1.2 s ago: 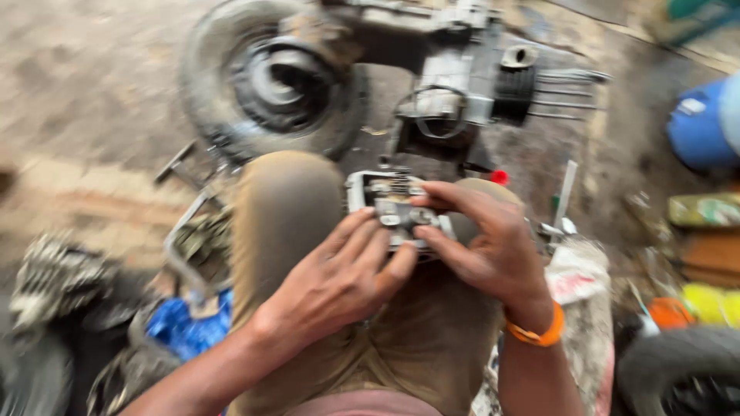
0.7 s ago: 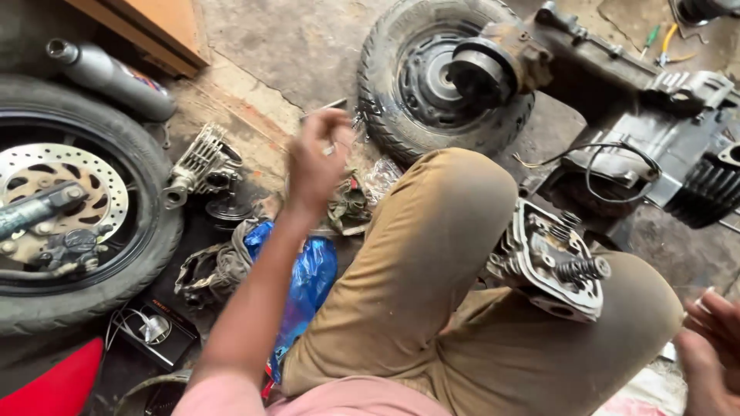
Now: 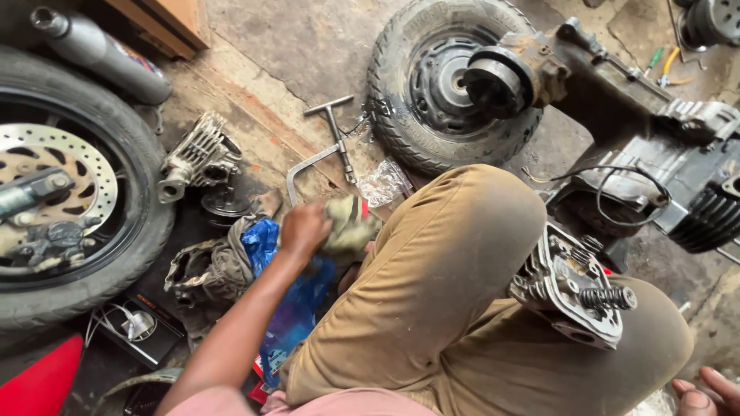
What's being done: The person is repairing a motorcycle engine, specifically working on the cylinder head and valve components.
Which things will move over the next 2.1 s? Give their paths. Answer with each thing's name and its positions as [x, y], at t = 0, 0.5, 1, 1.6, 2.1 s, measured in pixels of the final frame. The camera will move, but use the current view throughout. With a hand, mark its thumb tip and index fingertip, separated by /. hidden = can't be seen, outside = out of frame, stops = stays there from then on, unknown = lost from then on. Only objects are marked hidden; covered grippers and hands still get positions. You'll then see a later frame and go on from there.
metal C-shaped valve spring compressor: [317, 157] [308, 163] [289, 131] outside outside
olive green rag: [347, 226] [300, 295] [300, 295] [300, 295] hidden
cylinder head with valve springs: [571, 284] [571, 284] [571, 284] [571, 284] [577, 265]
left hand: [327, 221]/[322, 215] [299, 199]/[292, 202] [262, 117]/[272, 145] outside [560, 255]/[596, 216]

